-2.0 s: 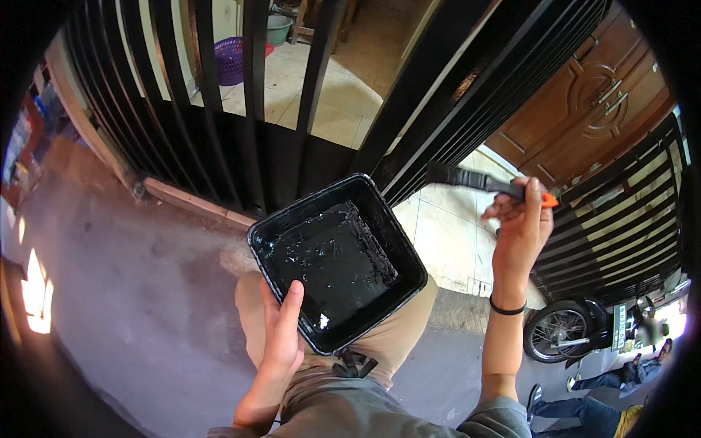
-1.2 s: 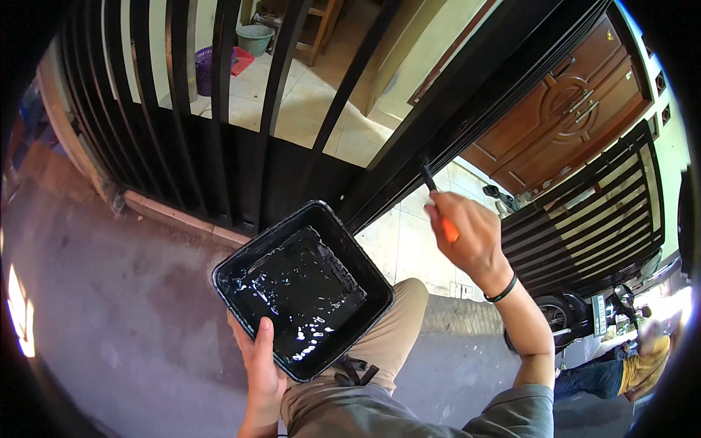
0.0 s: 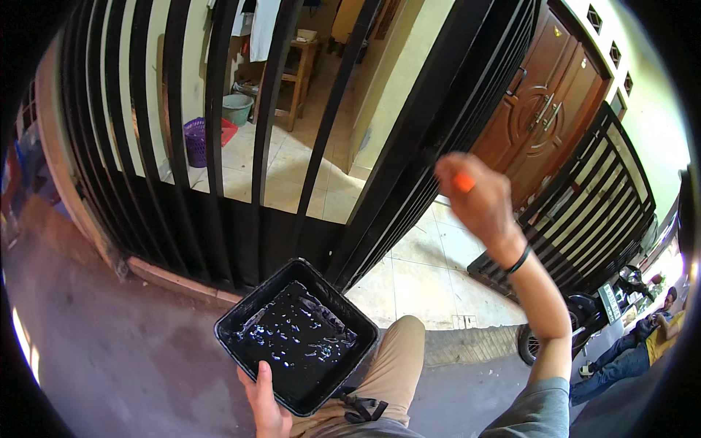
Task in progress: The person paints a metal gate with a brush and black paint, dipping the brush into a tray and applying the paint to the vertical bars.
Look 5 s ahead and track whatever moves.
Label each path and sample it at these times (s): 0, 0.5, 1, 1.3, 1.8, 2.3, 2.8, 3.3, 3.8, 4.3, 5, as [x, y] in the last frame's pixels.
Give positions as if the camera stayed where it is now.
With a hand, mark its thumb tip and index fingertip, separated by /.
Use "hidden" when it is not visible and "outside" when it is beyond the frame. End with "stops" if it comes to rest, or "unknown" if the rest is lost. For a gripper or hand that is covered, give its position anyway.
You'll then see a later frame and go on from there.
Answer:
black square paint tray: [296, 335] [295, 334] [294, 331] [289, 329] [281, 326] [277, 329] [289, 327] [291, 328] [286, 326] [288, 325] [286, 335]
black paintbrush with orange tip: [447, 170] [452, 157] [448, 191] [536, 113] [511, 137] [485, 185] [470, 215] [464, 225] [480, 186] [486, 168] [498, 181]
left hand: [259, 364]/[250, 341] [261, 361]/[245, 339] [262, 360]/[251, 339] [254, 355]/[250, 340] [244, 360]/[253, 340] [247, 364]/[247, 339] [258, 365]/[257, 334] [257, 364]/[259, 333] [251, 363]/[253, 334] [250, 363]/[257, 332] [244, 373]/[254, 340]
right hand: [443, 173]/[446, 168] [445, 160]/[453, 153] [439, 204]/[450, 195] [534, 120]/[541, 108] [511, 145]/[515, 134] [485, 190]/[488, 181] [469, 221]/[474, 213] [460, 235]/[468, 225] [481, 195]/[485, 186] [482, 182]/[490, 172] [499, 180]/[500, 173]

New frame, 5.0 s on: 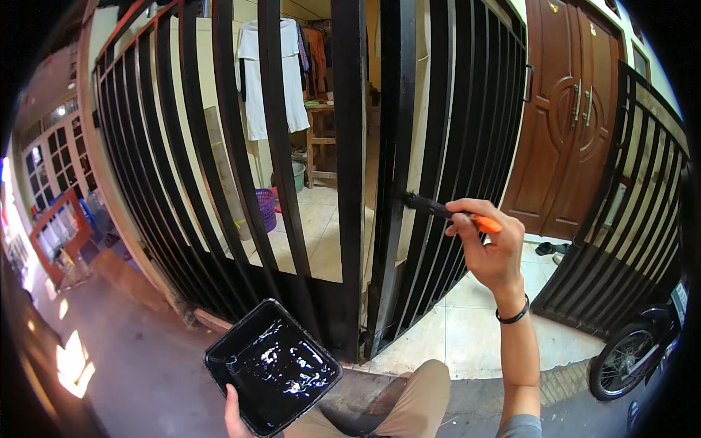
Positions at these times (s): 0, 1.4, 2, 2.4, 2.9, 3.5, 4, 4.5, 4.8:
black square paint tray: [273, 367] [278, 364] [284, 364] [287, 355] [288, 350] [275, 370] [267, 382] stops
black paintbrush with orange tip: [451, 214] [447, 41] outside outside hidden [412, 161] [403, 228] [385, 251] [376, 237]
left hand: [228, 384]/[248, 366] [234, 382]/[251, 371] [241, 385]/[259, 374] [246, 380]/[263, 371] [247, 373]/[261, 362] [233, 387]/[249, 373] [225, 398]/[243, 386] stops
right hand: [453, 212]/[452, 204] [457, 36]/[453, 33] outside outside unknown

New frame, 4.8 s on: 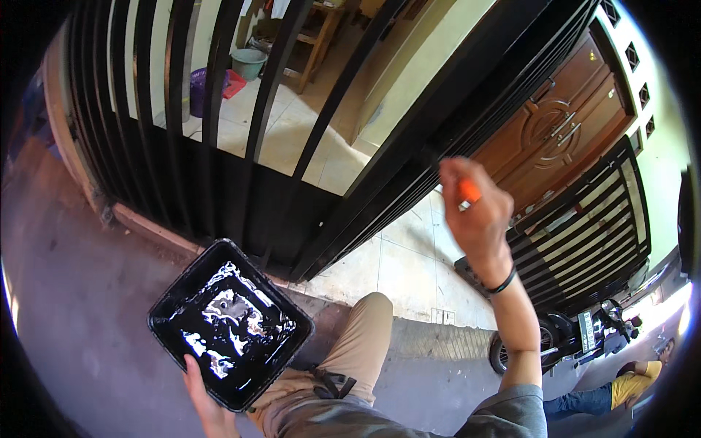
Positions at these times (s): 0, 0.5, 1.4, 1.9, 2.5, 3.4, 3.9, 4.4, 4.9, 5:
black square paint tray: [230, 324] [231, 323] [239, 326] [260, 321] [354, 311] [330, 303] [265, 300] [250, 300] stops
black paintbrush with orange tip: [452, 172] [454, 179] [577, 126] [418, 279] [427, 315] [389, 322] [341, 285] [323, 306] [364, 278] [377, 274]
left hand: [182, 355]/[196, 330] [185, 353]/[202, 328] [195, 351]/[209, 329] [215, 347]/[228, 325] [323, 320]/[316, 303] [310, 326]/[284, 309] [230, 319]/[222, 309] [215, 304]/[222, 295] stops
right hand: [443, 174]/[450, 164] [443, 193]/[449, 177] [563, 134]/[573, 125] [418, 289]/[425, 277] [427, 307]/[430, 309] [386, 326]/[388, 320] [367, 268]/[353, 274] [342, 298]/[332, 300] [397, 281]/[382, 278] [398, 281]/[390, 274]

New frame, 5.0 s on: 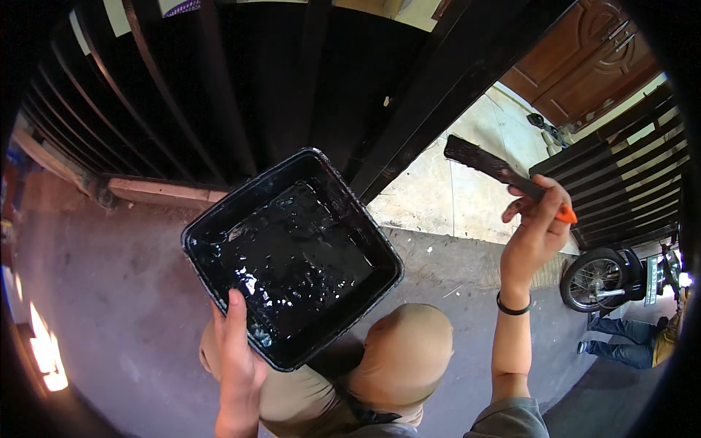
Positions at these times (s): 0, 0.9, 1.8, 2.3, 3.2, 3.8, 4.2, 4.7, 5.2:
black paintbrush with orange tip: [510, 178] [434, 192] [484, 153] [546, 96] [627, 61] [629, 47] [517, 138] [461, 173] [443, 197]
left hand: [227, 290]/[239, 262] [220, 304]/[237, 274] [221, 301]/[236, 273] [227, 296]/[229, 266] [225, 295]/[235, 264] [224, 296]/[235, 266] [224, 299]/[232, 268] [221, 302]/[232, 272] [221, 303]/[234, 274]
right hand: [550, 191]/[531, 179] [424, 203]/[433, 193] [468, 170]/[482, 150] [526, 117]/[545, 93] [617, 52]/[626, 43] unknown

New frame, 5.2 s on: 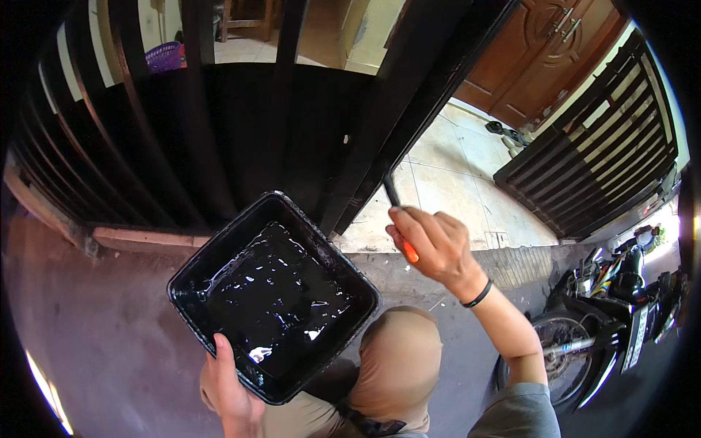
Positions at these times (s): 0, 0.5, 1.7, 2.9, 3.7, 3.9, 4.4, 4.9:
black square paint tray: [273, 297] [273, 297] [284, 293] [201, 299] [212, 296] [225, 300] [223, 300] [220, 304]
black paintbrush with orange tip: [399, 217] [401, 214] [463, 182] [505, 139] [518, 109] [497, 153] [545, 80] [577, 43]
left hand: [214, 337]/[223, 311] [212, 351]/[227, 322] [218, 335]/[237, 305] [156, 355]/[166, 317] [166, 340]/[185, 306] [177, 341]/[199, 308] [175, 344]/[196, 313] [175, 349]/[198, 314]
right hand: [391, 227]/[395, 211] [397, 233]/[399, 217] [449, 198]/[462, 178] [496, 156]/[503, 142] [515, 127]/[525, 114] [493, 170]/[506, 155] [538, 94]/[550, 80] [590, 67]/[585, 49]

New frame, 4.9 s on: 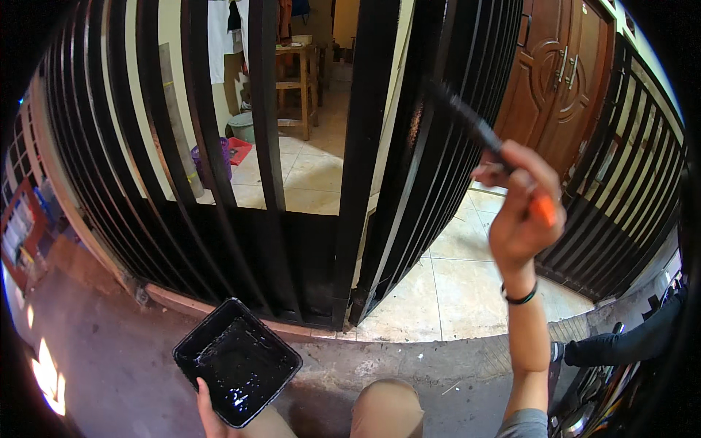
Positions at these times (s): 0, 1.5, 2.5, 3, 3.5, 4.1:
black square paint tray: [238, 361] [239, 354] [251, 355] [240, 356] stops
black paintbrush with orange tip: [493, 148] [442, 250] [543, 20] [457, 234] [494, 176] [510, 135]
left hand: [198, 379]/[221, 364] [201, 368]/[220, 358] [213, 376]/[220, 363] [199, 372]/[219, 357] stops
right hand: [511, 168]/[504, 149] [430, 271]/[443, 248] [566, 14]/[545, 8] [470, 233]/[461, 226] [500, 186]/[498, 172] [525, 150]/[514, 138]

